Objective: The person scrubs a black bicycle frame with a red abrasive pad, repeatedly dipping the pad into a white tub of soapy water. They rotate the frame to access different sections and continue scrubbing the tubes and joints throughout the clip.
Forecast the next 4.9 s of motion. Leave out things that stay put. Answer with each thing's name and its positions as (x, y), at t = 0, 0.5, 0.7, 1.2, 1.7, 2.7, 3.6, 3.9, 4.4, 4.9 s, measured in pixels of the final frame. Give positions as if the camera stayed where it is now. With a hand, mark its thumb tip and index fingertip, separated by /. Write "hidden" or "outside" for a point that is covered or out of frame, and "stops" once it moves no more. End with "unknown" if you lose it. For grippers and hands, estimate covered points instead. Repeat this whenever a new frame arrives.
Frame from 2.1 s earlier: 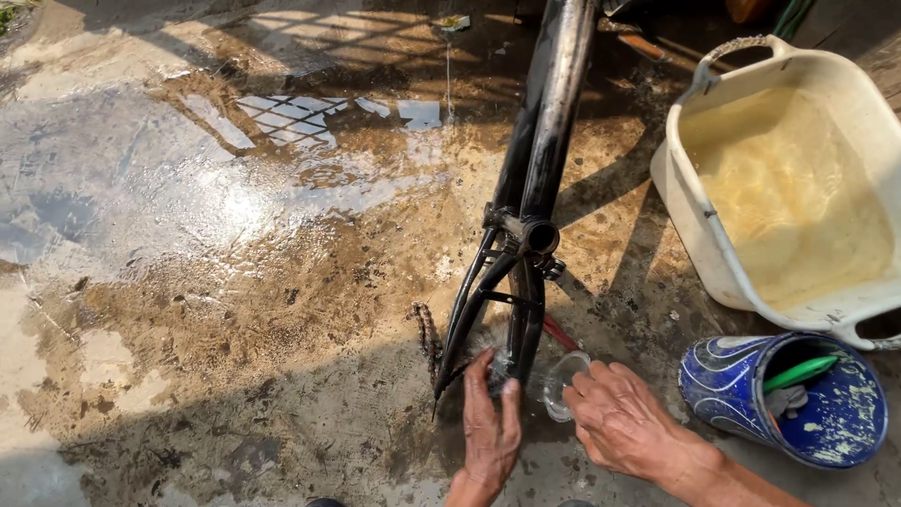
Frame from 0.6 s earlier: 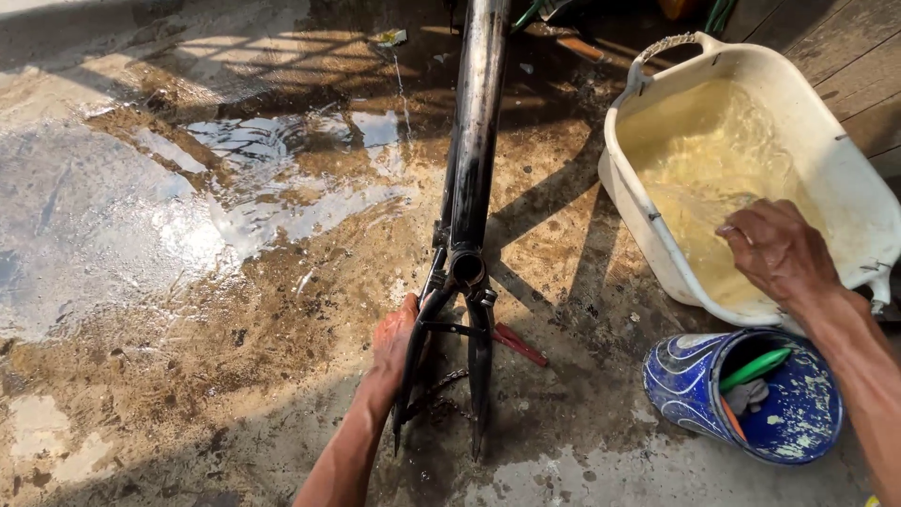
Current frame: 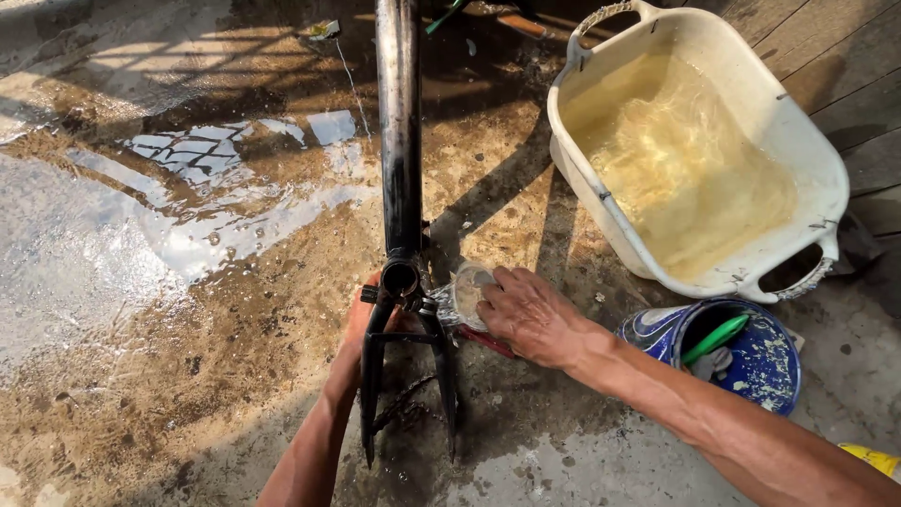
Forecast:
black bicycle frame: (401, 253) (405, 254) (412, 248) (418, 237) (419, 227) (419, 235) (418, 233) (401, 249) (393, 270) (435, 263)
clear plastic cup: (474, 294) (440, 289) (451, 301) (543, 393) (544, 350) (656, 120) stops
red abrasive pad: (486, 341) (486, 341) (486, 341) (486, 341) (486, 341) (476, 328) (506, 259) (518, 233) (437, 282) (393, 272)
left hand: (405, 292)/(397, 284) (395, 305)/(394, 288) (383, 316)/(388, 300) (362, 401)/(368, 369) (397, 344)/(387, 341) (460, 348)/(377, 326) (395, 330)/(393, 333) (385, 342)/(380, 346) (377, 358)/(371, 353) (400, 360)/(388, 349)
right hand: (506, 333)/(480, 303) (470, 329)/(451, 307) (494, 336)/(472, 311) (561, 409)/(549, 395) (566, 360)/(584, 349) (493, 327)/(494, 318) (630, 210)/(620, 206) (540, 248)/(536, 258) (458, 297)/(424, 279) (416, 309)/(409, 271)

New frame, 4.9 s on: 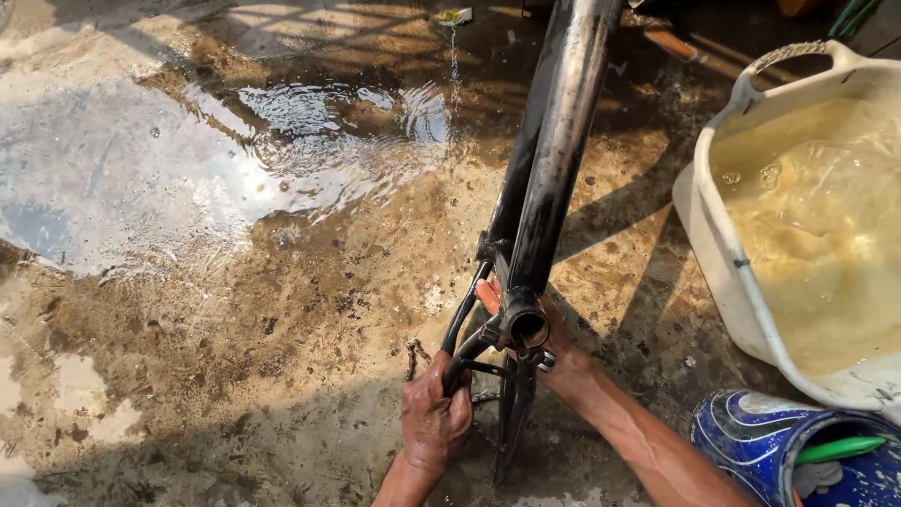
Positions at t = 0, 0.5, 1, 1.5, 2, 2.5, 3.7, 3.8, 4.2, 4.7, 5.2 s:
black bicycle frame: (518, 282) (525, 275) (528, 264) (528, 264) (521, 259) (477, 265) (460, 262) stops
red abrasive pad: (489, 294) (500, 290) hidden hidden hidden (492, 310) hidden hidden hidden hidden (504, 342)
left hand: (461, 371)/(452, 358) (464, 365)/(461, 353) (467, 355)/(469, 356) (472, 355)/(468, 349) (461, 353)/(462, 351) (438, 362)/(431, 338) (429, 348)/(430, 355) stops
right hand: (496, 331)/(495, 289) (516, 329)/(512, 297) (514, 308)/(504, 294) (536, 317)/(521, 300) (525, 309)/(513, 290) (518, 334)/(500, 320) (489, 418)/(479, 388) (494, 407)/(484, 369) (505, 428)/(487, 385) (498, 399)/(485, 354) (524, 364)/(509, 332)

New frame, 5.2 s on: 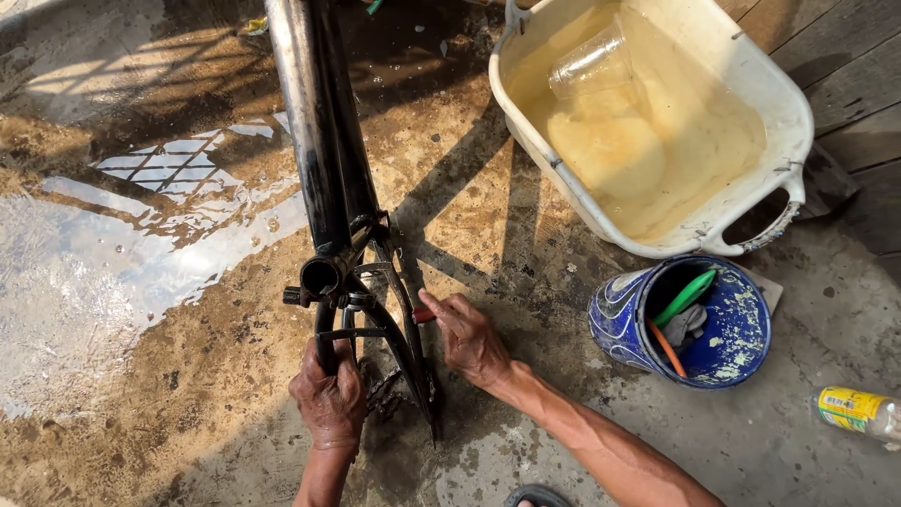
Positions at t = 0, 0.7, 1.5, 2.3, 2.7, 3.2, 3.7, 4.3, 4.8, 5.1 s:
red abrasive pad: (424, 314) (419, 338) (441, 337) (419, 346) (419, 358) (418, 328) (413, 301) (422, 347) (420, 351) (421, 317)
left hand: (335, 341)/(341, 349) (338, 340)/(343, 344) (344, 338)/(344, 344) (344, 342)/(348, 348) (342, 339)/(347, 347) (341, 342)/(346, 347) (340, 339)/(347, 346) (344, 342)/(345, 343) (345, 342)/(348, 345) (365, 344)/(287, 313)
right hand: (440, 326)/(413, 302) (436, 345)/(423, 321) (443, 328)/(442, 317) (441, 369)/(411, 337) (442, 375)/(405, 349) (442, 357)/(401, 329) (435, 349)/(404, 323) (444, 364)/(408, 341) (441, 375)/(404, 348) (427, 354)/(408, 326)

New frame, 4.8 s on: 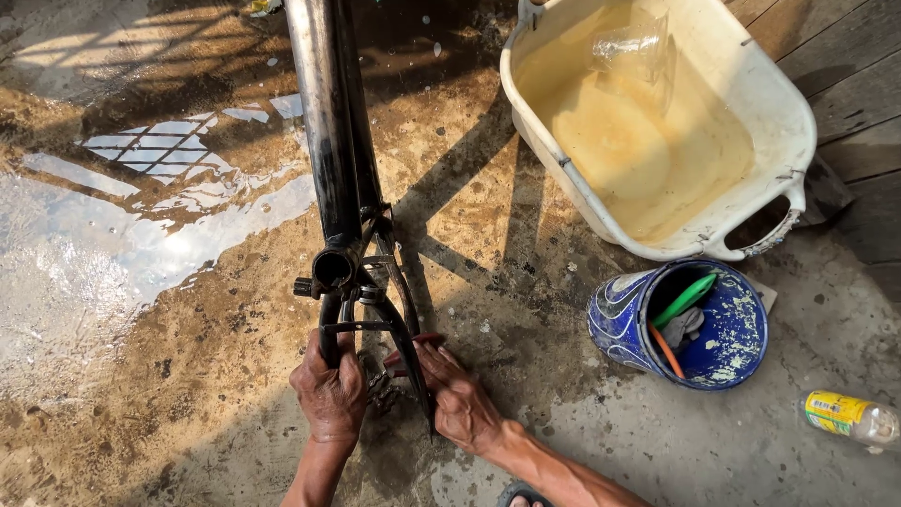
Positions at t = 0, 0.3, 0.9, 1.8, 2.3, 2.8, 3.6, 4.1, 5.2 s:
black bicycle frame: (349, 239) (348, 231) (294, 236) (239, 243) (240, 243) (237, 242) (240, 242) (239, 241) (251, 237)
red abrasive pad: (418, 345) (420, 311) (382, 314) (347, 312) (343, 302) (340, 290) (342, 300) (352, 333) (373, 364)
left hand: (343, 334)/(346, 336) (367, 336)/(288, 304) (290, 273)/(277, 272) (197, 273)/(194, 291) (201, 270)/(203, 291) (199, 272)/(199, 284) (199, 274)/(200, 297) (200, 270)/(201, 291) (207, 281)/(225, 292)
right hand: (438, 369)/(403, 341) (425, 348)/(407, 319) (415, 330)/(384, 318) (410, 328)/(363, 323) (404, 330)/(361, 319) (401, 318)/(360, 302) (363, 362)/(367, 300) (370, 394)/(372, 327) (396, 411)/(382, 352)

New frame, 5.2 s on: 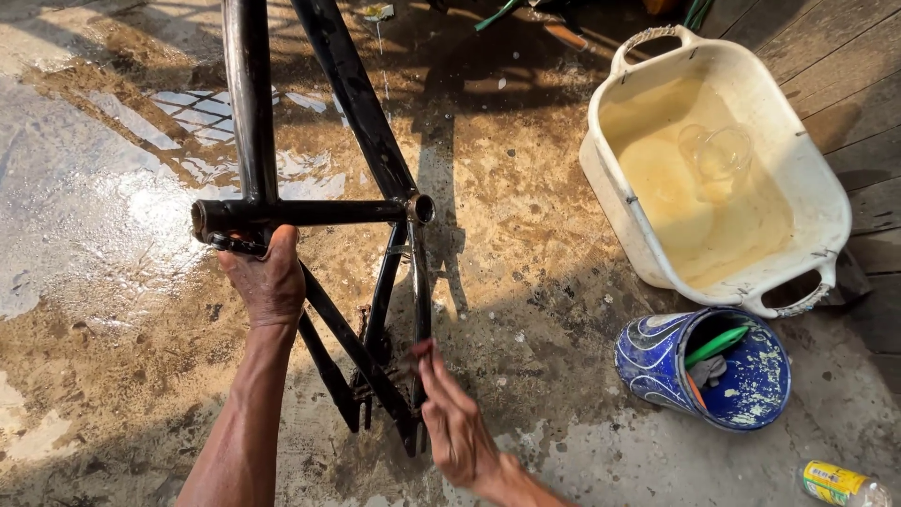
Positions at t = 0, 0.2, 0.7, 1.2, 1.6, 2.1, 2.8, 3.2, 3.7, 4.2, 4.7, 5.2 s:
black bicycle frame: (324, 211) (324, 211) (332, 211) (340, 213) (347, 213) (353, 212) (346, 212) (345, 213) (343, 213) (329, 209) (334, 194) (329, 203)
red abrasive pad: (421, 349) (406, 268) (406, 272) (412, 273) (414, 260) (417, 262) (425, 354) (419, 320) (418, 333) (405, 256) (406, 222) (396, 232)
left hand: (275, 242)/(289, 256) (279, 238)/(292, 255) (294, 229)/(291, 251) (302, 232)/(300, 257) (315, 237)/(313, 260) (322, 234)/(321, 258) (313, 236)/(312, 257) (309, 238)/(308, 260) (300, 241)/(315, 251) (285, 213)/(254, 228) (282, 200)/(299, 208) (282, 238)/(287, 251)
right hand: (439, 395)/(428, 340) (428, 309)/(418, 269) (420, 317)/(421, 278) (426, 323)/(420, 285) (429, 301)/(421, 274) (432, 300)/(426, 271) (439, 390)/(427, 352) (438, 355)/(426, 319) (435, 366)/(424, 330) (412, 293)/(419, 260) (413, 253)/(417, 227) (403, 263)/(404, 240)

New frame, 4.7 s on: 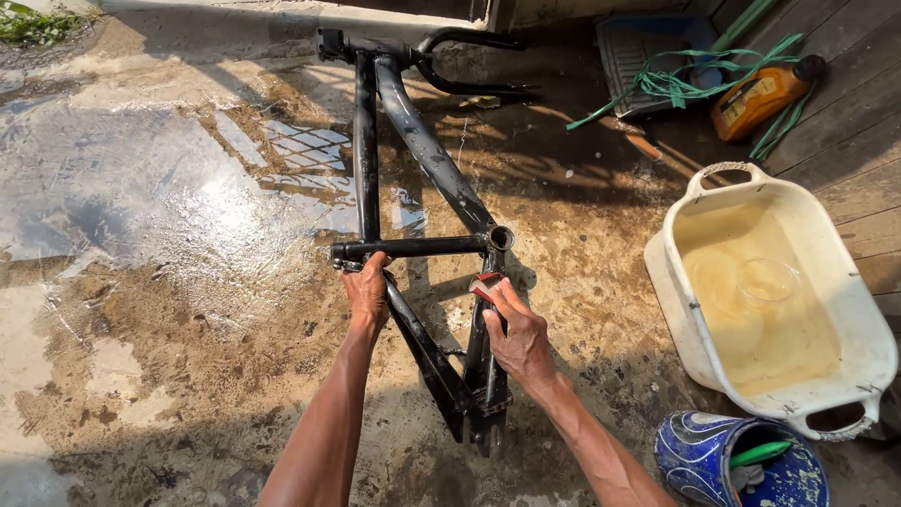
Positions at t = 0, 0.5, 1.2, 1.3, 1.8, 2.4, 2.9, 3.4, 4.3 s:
red abrasive pad: (486, 284) (477, 292) (482, 335) (483, 335) (483, 335) (455, 371) (416, 313) (423, 331) (407, 320)
left hand: (384, 245)/(392, 252) (377, 277)/(375, 287) (436, 351)/(441, 361) (431, 345)/(437, 356) (411, 310)/(417, 333) (407, 295)/(413, 305) (405, 292)/(409, 302) (406, 294)/(407, 303) (393, 278)/(398, 289)
right hand: (488, 312)/(494, 290) (479, 320)/(481, 300) (494, 363)/(481, 339) (492, 364)/(481, 340) (493, 370)/(484, 343) (478, 387)/(459, 368) (431, 353)/(423, 329) (440, 364)/(427, 335) (431, 348)/(416, 331)

